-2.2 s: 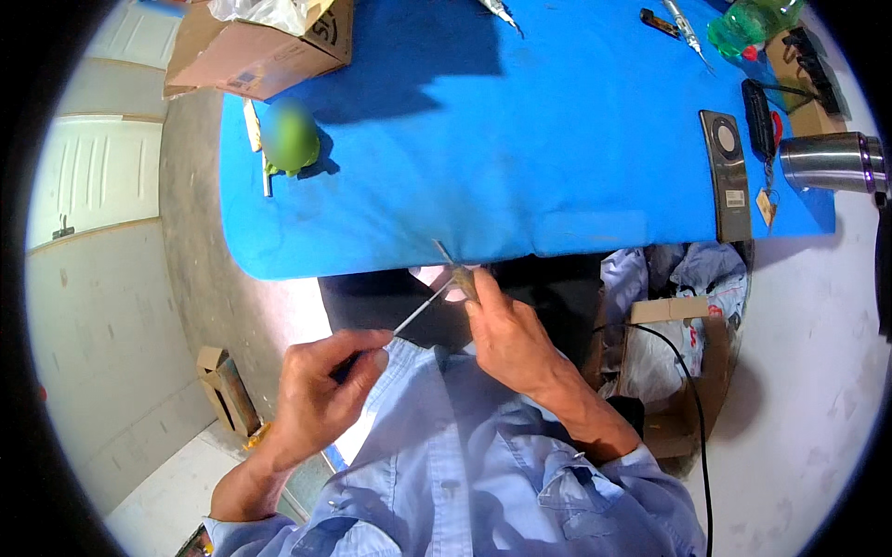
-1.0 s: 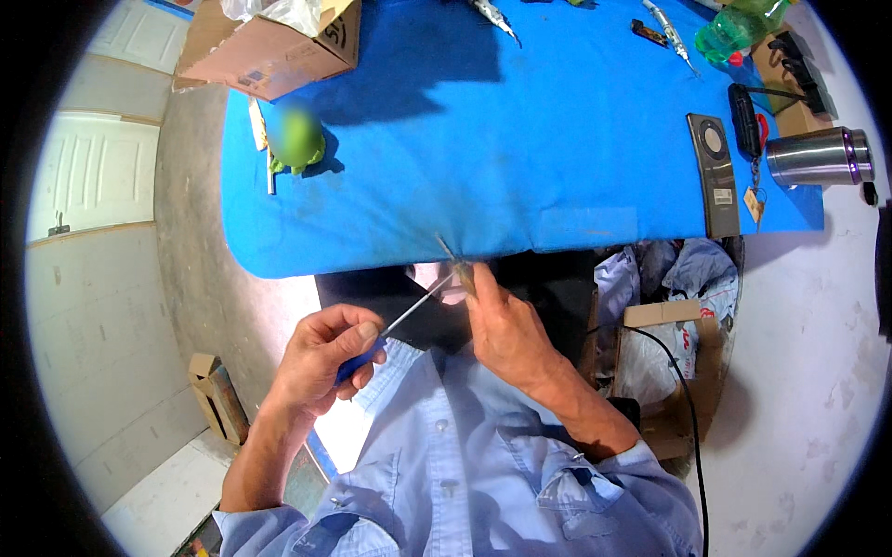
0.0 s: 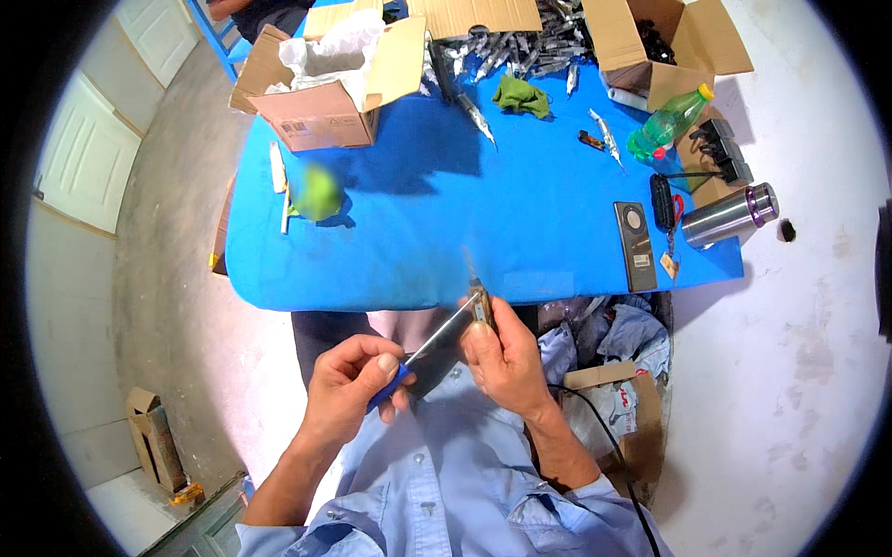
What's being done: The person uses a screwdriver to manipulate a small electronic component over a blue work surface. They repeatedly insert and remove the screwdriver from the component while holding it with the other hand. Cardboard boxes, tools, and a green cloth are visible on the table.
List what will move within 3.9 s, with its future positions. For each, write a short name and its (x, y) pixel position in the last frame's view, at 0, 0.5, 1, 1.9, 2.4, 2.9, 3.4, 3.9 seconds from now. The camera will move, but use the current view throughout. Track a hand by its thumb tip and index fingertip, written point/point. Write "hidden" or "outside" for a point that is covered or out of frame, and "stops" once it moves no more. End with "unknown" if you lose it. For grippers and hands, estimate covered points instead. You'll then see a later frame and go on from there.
blue-handled screwdriver: (414, 358) (380, 350) (377, 350) (374, 347) (380, 347) (391, 356) (403, 370) (381, 364)
small electronic component with metal tip: (479, 304) (464, 323) (461, 320) (464, 300) (474, 293) (483, 289) (493, 289) (497, 289)
left hand: (387, 355)/(395, 352) (356, 362)/(364, 352) (355, 363)/(362, 353) (355, 362)/(360, 352) (362, 365)/(366, 353) (371, 373)/(373, 359) (383, 387)/(385, 372) (363, 388)/(363, 369)
right hand: (470, 331)/(459, 310) (463, 344)/(440, 326) (470, 334)/(433, 325) (459, 324)/(442, 301) (469, 315)/(453, 292) (473, 312)/(460, 287) (468, 312)/(461, 305) (472, 310)/(466, 315)

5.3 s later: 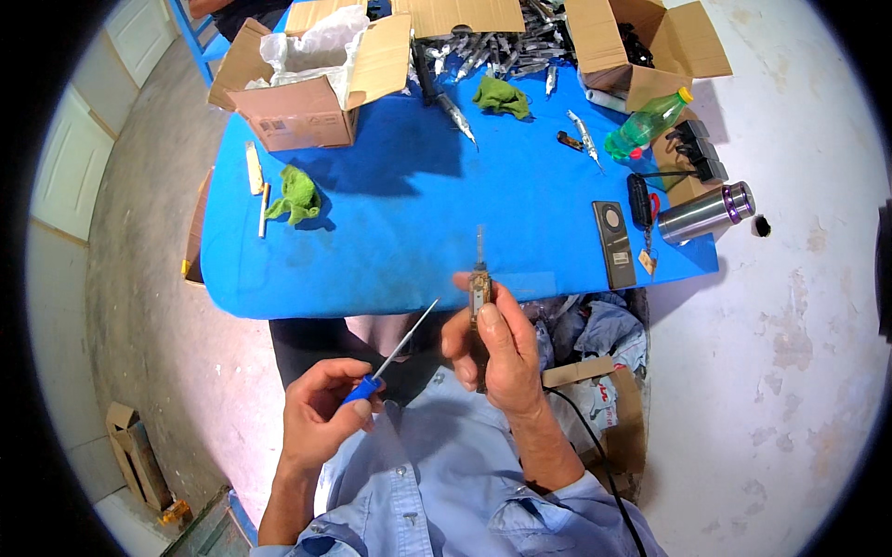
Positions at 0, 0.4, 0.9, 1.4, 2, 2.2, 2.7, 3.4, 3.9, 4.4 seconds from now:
blue-handled screwdriver: (382, 369) (396, 368) (392, 363) (388, 360) (386, 359) (386, 360) (370, 362) (369, 377) (357, 357) (362, 354)
small electronic component with metal tip: (479, 295) (474, 300) (467, 299) (462, 299) (458, 301) (458, 301) (457, 307) (434, 329) (412, 320) (405, 323)
left hand: (367, 404)/(364, 369) (375, 407)/(373, 370) (372, 400)/(371, 366) (369, 398)/(367, 366) (368, 398)/(366, 365) (368, 398)/(366, 366) (350, 390)/(361, 369) (338, 408)/(362, 383) (333, 387)/(353, 358) (331, 392)/(350, 359)
right hand: (488, 304)/(457, 281) (489, 308)/(462, 268) (480, 308)/(456, 270) (469, 316)/(454, 272) (468, 318)/(450, 276) (468, 318)/(450, 276) (461, 325)/(450, 279) (440, 346)/(429, 309) (416, 331)/(402, 336) (403, 337)/(404, 331)

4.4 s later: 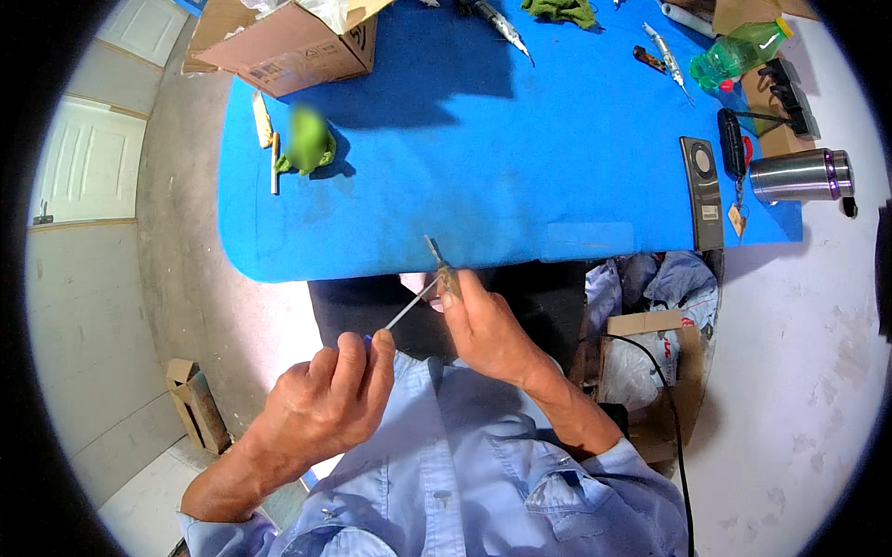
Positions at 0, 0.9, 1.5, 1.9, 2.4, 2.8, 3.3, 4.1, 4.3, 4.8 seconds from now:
left hand: (352, 371)/(372, 335) (359, 331)/(371, 331) (358, 373)/(379, 340) (360, 376)/(384, 334) (372, 341)/(384, 333) (374, 361)/(368, 340) (357, 375)/(387, 331) (379, 339)/(385, 325) (378, 353)/(377, 333) (384, 349)/(389, 325)

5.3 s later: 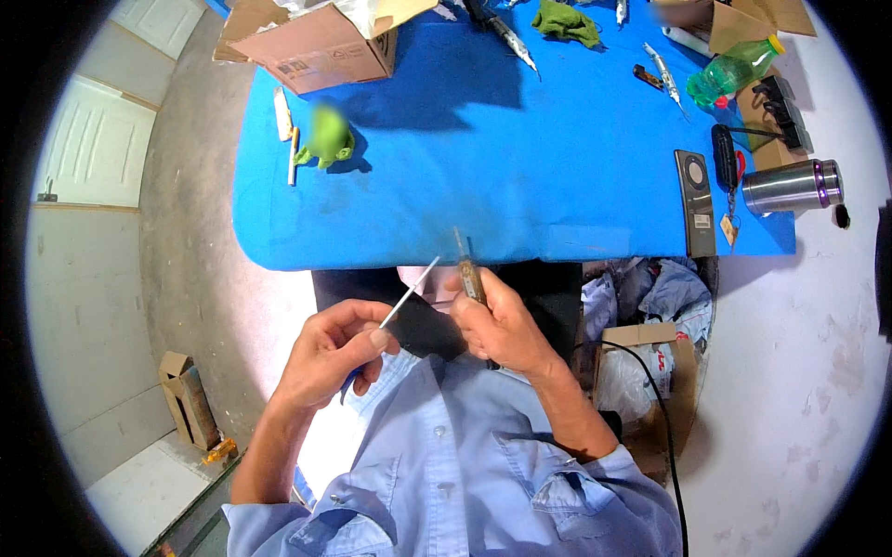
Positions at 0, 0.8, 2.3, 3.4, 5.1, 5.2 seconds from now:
blue-handled screwdriver: (385, 323) (423, 354) (372, 286) (376, 282) (378, 293) (377, 293)
small electronic component with metal tip: (471, 281) (486, 288) (415, 338) (422, 344) (424, 359) (424, 359)
left hand: (387, 330)/(394, 321) (418, 378)/(415, 358) (386, 288)/(399, 314) (393, 289)/(400, 318) (396, 300)/(395, 328) (396, 300)/(395, 329)
right hand: (462, 305)/(452, 283) (488, 325)/(460, 267) (422, 372)/(401, 354) (429, 375)/(405, 355) (439, 382)/(407, 360) (440, 381)/(406, 360)

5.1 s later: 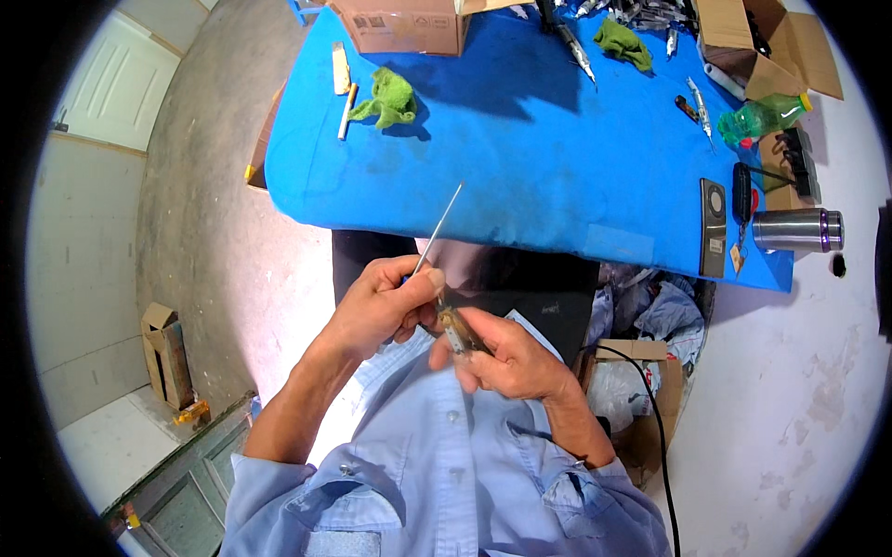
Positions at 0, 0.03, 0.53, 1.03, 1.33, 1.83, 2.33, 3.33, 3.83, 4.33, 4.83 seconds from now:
blue-handled screwdriver: (422, 259) (422, 259) (430, 258) (419, 244) (423, 242) (428, 240) (438, 256) (468, 272) (478, 281) (479, 289) (468, 284)
small electronic component with metal tip: (457, 333) (457, 333) (461, 335) (463, 329) (464, 329) (461, 328) (460, 342) (489, 296) (494, 294) (489, 304) (482, 297)
left hand: (442, 269)/(433, 297) (441, 269)/(433, 298) (445, 277)/(436, 304) (443, 262)/(435, 292) (442, 256)/(436, 284) (443, 260)/(441, 288) (444, 280)/(432, 306) (484, 316)/(467, 316) (495, 316)/(482, 318) (486, 324)/(469, 326) (483, 319)/(464, 325)
right hand: (467, 358)/(436, 333) (467, 358)/(436, 332) (469, 363)/(436, 332) (472, 355)/(441, 326) (461, 351)/(440, 323) (457, 347)/(435, 324) (458, 361)/(439, 325) (482, 334)/(474, 282) (503, 304)/(478, 283) (491, 316)/(476, 293) (492, 305)/(467, 286)

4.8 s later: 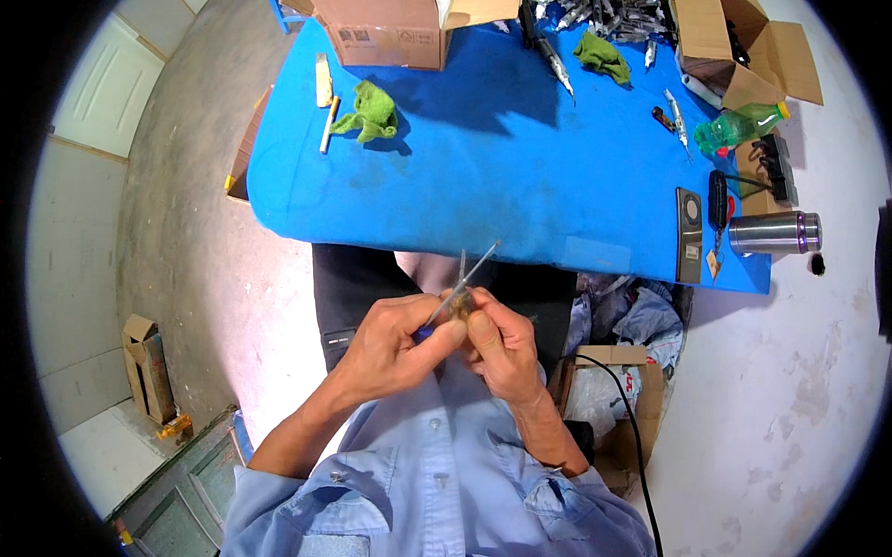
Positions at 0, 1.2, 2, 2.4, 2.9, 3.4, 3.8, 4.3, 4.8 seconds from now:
blue-handled screwdriver: (450, 297) (456, 298) (446, 300) (412, 303) (380, 327) (389, 345) (424, 364) (411, 360) (373, 347)
small electronic component with metal tip: (464, 309) (467, 309) (458, 309) (465, 309) (480, 301) (481, 299) (483, 303) (496, 303) (500, 292)
left hand: (466, 330)/(447, 336) (471, 323)/(454, 336) (465, 323)/(437, 338) (444, 334)/(422, 334) (392, 377)/(389, 307) (378, 372)/(378, 324) (405, 400)/(428, 350) (398, 392)/(401, 350) (350, 377)/(349, 350)
right hand: (473, 316)/(449, 298) (474, 313)/(452, 302) (467, 312)/(443, 298) (480, 302)/(445, 294) (485, 311)/(459, 291) (491, 305)/(459, 288) (468, 329)/(459, 304) (478, 319)/(473, 316) (487, 307)/(474, 298)

